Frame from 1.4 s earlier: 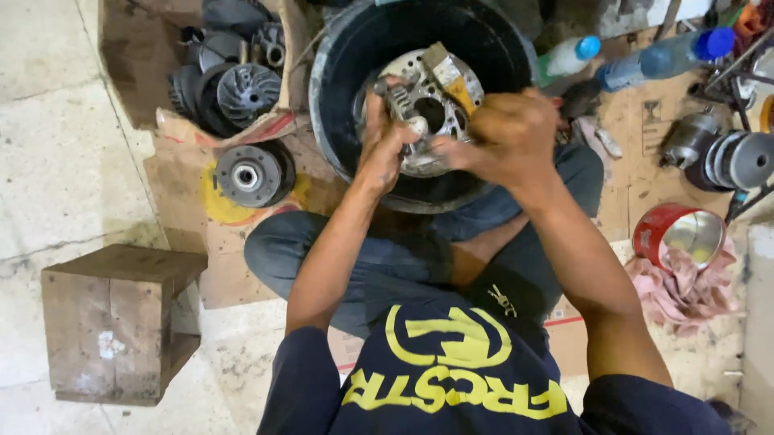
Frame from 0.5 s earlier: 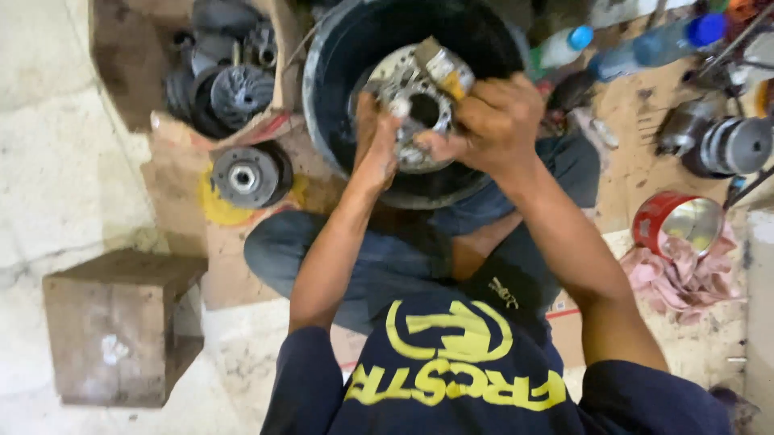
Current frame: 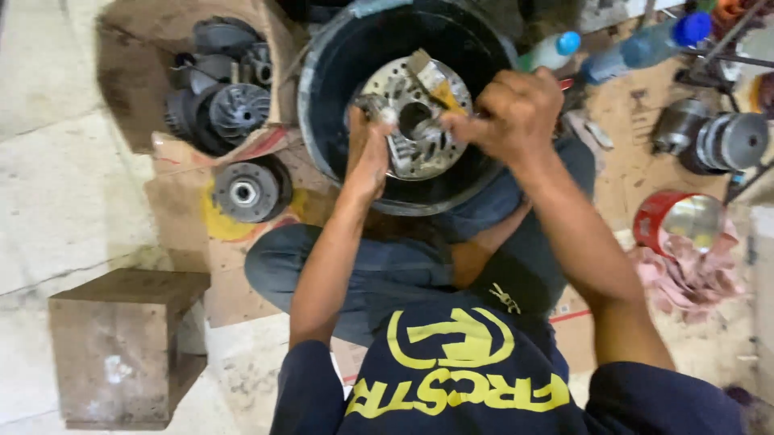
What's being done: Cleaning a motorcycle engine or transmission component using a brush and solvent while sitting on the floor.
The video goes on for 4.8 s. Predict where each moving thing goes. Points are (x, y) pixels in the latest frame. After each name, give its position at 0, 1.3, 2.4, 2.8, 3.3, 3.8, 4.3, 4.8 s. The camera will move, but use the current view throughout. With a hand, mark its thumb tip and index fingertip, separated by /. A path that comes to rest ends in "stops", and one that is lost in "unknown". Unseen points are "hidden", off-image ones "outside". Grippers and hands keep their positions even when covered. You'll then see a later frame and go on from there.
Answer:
finned silver pulley plate: (387, 130) (403, 125) (404, 122) (400, 125) (386, 124) (398, 136) (393, 126) (396, 134)
small gray abrasive strip: (433, 126) (413, 148) (415, 154) (430, 128) (405, 168) (419, 135) (421, 148) (427, 114)
left hand: (383, 118)/(378, 91) (389, 110)/(404, 102) (385, 83)/(439, 92) (377, 93)/(418, 84) (348, 76)/(404, 82) (376, 107)/(394, 92) (390, 113)/(390, 82) (371, 101)/(404, 92)
right hand: (440, 126)/(497, 119) (424, 147)/(471, 127) (423, 155)/(480, 129) (442, 132)/(484, 117) (399, 178)/(412, 146) (423, 160)/(432, 129) (433, 143)/(466, 144) (442, 118)/(482, 116)

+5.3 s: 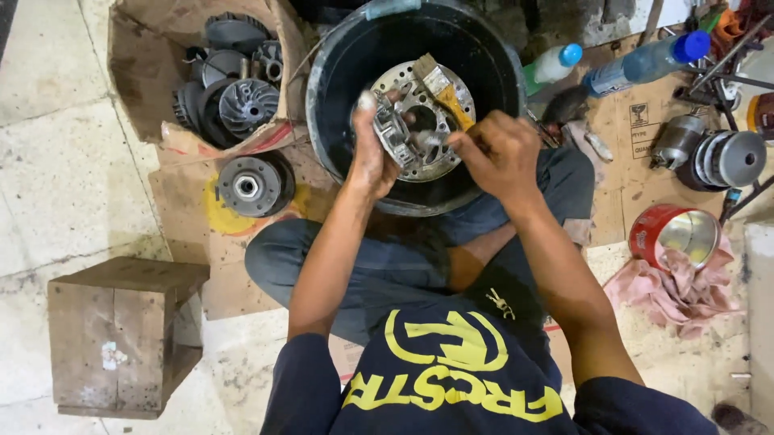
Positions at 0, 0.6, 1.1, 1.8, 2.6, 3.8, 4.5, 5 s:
finned silver pulley plate: (394, 132) (395, 131) (387, 132) (393, 120) (404, 128) (414, 119) (398, 132) (398, 131)
small gray abrasive strip: (433, 140) (411, 156) (435, 123) (473, 138) (471, 128) (441, 177) (423, 155) (424, 132)
left hand: (364, 97)/(395, 93) (380, 105)/(396, 92) (359, 96)/(393, 99) (369, 101)/(395, 103) (404, 117)/(394, 93) (402, 134)/(386, 76) (436, 176)/(394, 87) (428, 169)/(391, 73)
right hand: (452, 137)/(473, 147) (422, 153)/(451, 152) (451, 123)/(479, 127) (472, 135)/(482, 137) (467, 139)/(481, 130) (427, 148)/(451, 135) (420, 153)/(459, 146) (429, 139)/(464, 143)

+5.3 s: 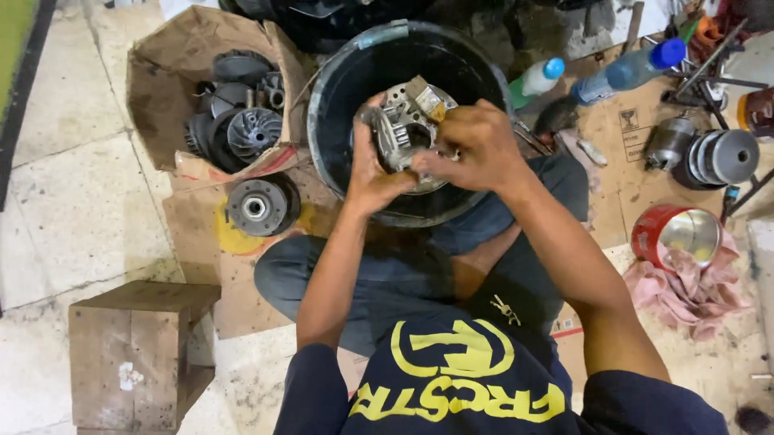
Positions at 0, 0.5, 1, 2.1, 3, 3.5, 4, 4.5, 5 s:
finned silver pulley plate: (391, 139) (394, 138) (382, 141) (390, 151) (384, 153) (411, 130) (403, 130) (387, 126) (388, 125)
small gray abrasive strip: (411, 158) (422, 139) (412, 167) (406, 143) (412, 184) (478, 125) (443, 92) (409, 135) (403, 140)
left hand: (423, 172)/(380, 95) (413, 171)/(371, 101) (388, 118)/(369, 104) (376, 122)/(388, 127) (348, 122)/(399, 128) (394, 144)/(387, 127) (386, 145)/(372, 121) (375, 138)/(370, 121) (391, 146)/(377, 123)
right hand: (411, 163)/(451, 157) (428, 147)/(466, 143) (400, 192)/(414, 162) (419, 140)/(450, 141) (396, 198)/(410, 169) (446, 138)/(447, 136) (452, 123)/(455, 84) (427, 146)/(432, 136) (412, 141)/(409, 135)

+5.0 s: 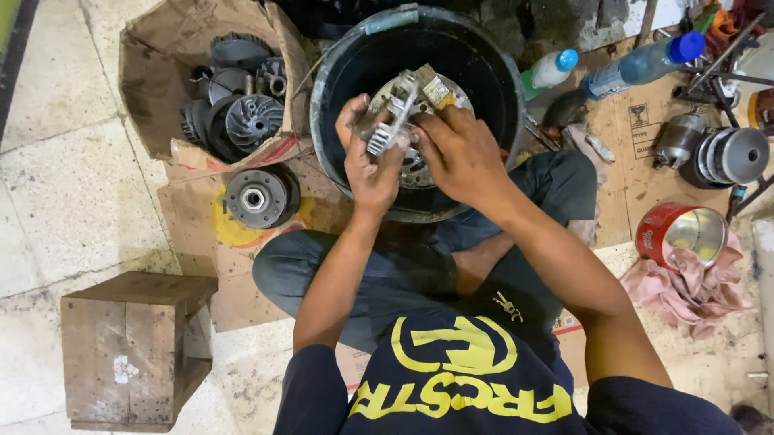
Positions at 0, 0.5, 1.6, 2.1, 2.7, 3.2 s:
small gray abrasive strip: (409, 130) (413, 131) (412, 142) (414, 138) (426, 146) (423, 134)
left hand: (396, 137)/(381, 112) (404, 149)/(376, 128) (410, 168)/(366, 90) (405, 171)/(371, 91) (370, 152)/(388, 94) (393, 121)/(398, 113)
right hand: (418, 133)/(415, 125) (427, 140)/(425, 130) (429, 150)/(428, 139) (429, 143)/(433, 134) (446, 169)/(429, 129) (447, 159)/(432, 136)

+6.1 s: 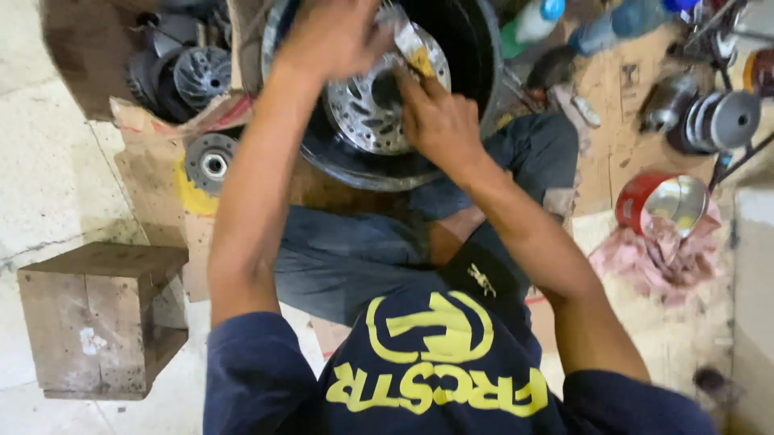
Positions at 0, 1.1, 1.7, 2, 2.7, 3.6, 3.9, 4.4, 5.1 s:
finned silver pulley plate: (381, 27) (376, 42) (385, 26) (383, 31) (390, 28) (371, 34) (380, 40) (386, 20) (393, 34)
small gray abrasive strip: (397, 60) (398, 74) (401, 63) (393, 81) (395, 69) (389, 69) (393, 79) (401, 56) (403, 52)
left hand: (388, 47)/outside (373, 72)/(356, 33) (384, 64)/(373, 25) (393, 49)/(386, 18) (398, 29)/(393, 5) (365, 72)/(349, 23) (372, 66)/(372, 20) (382, 51)/(379, 17) (385, 57)/(380, 31)
right hand: (410, 100)/(400, 66) (406, 98)/(395, 80) (410, 114)/(406, 100) (399, 113)/(393, 101) (407, 108)/(399, 71) (411, 112)/(405, 99) (410, 119)/(399, 89) (418, 105)/(405, 71) (425, 84)/(406, 58)

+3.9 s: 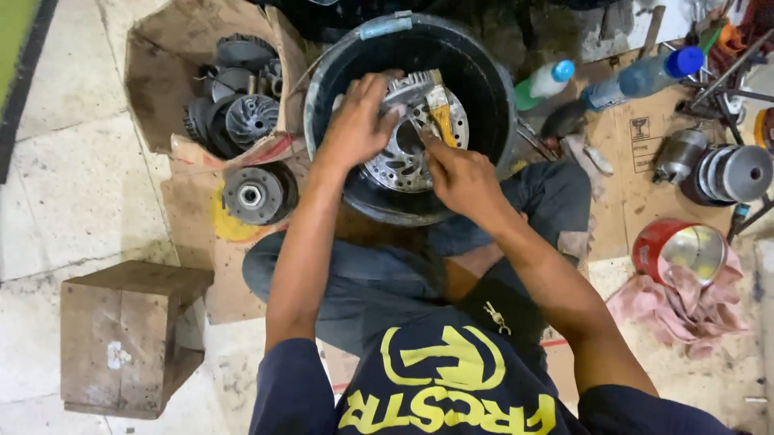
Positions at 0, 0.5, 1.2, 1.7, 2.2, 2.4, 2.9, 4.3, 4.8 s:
finned silver pulley plate: (406, 92) (412, 76) (418, 87) (408, 80) (411, 88) (408, 86) (397, 89) (388, 104) (385, 89)
small gray abrasive strip: (417, 124) (424, 105) (427, 102) (423, 112) (422, 118) (416, 114) (454, 122) (465, 120) (425, 121)
left hand: (399, 113)/(401, 75) (409, 101)/(406, 73) (411, 106)/(407, 84) (404, 104)/(397, 77) (406, 106)/(404, 79) (406, 107)/(402, 80) (375, 89)/(379, 64) (358, 126)/(352, 81) (370, 117)/(355, 84)
right hand: (432, 160)/(422, 133) (439, 147)/(428, 118) (446, 129)/(429, 107) (445, 151)/(435, 123) (433, 143)/(425, 122) (425, 143)/(418, 117) (473, 157)/(466, 133) (478, 157)/(473, 135) (468, 179)/(466, 149)

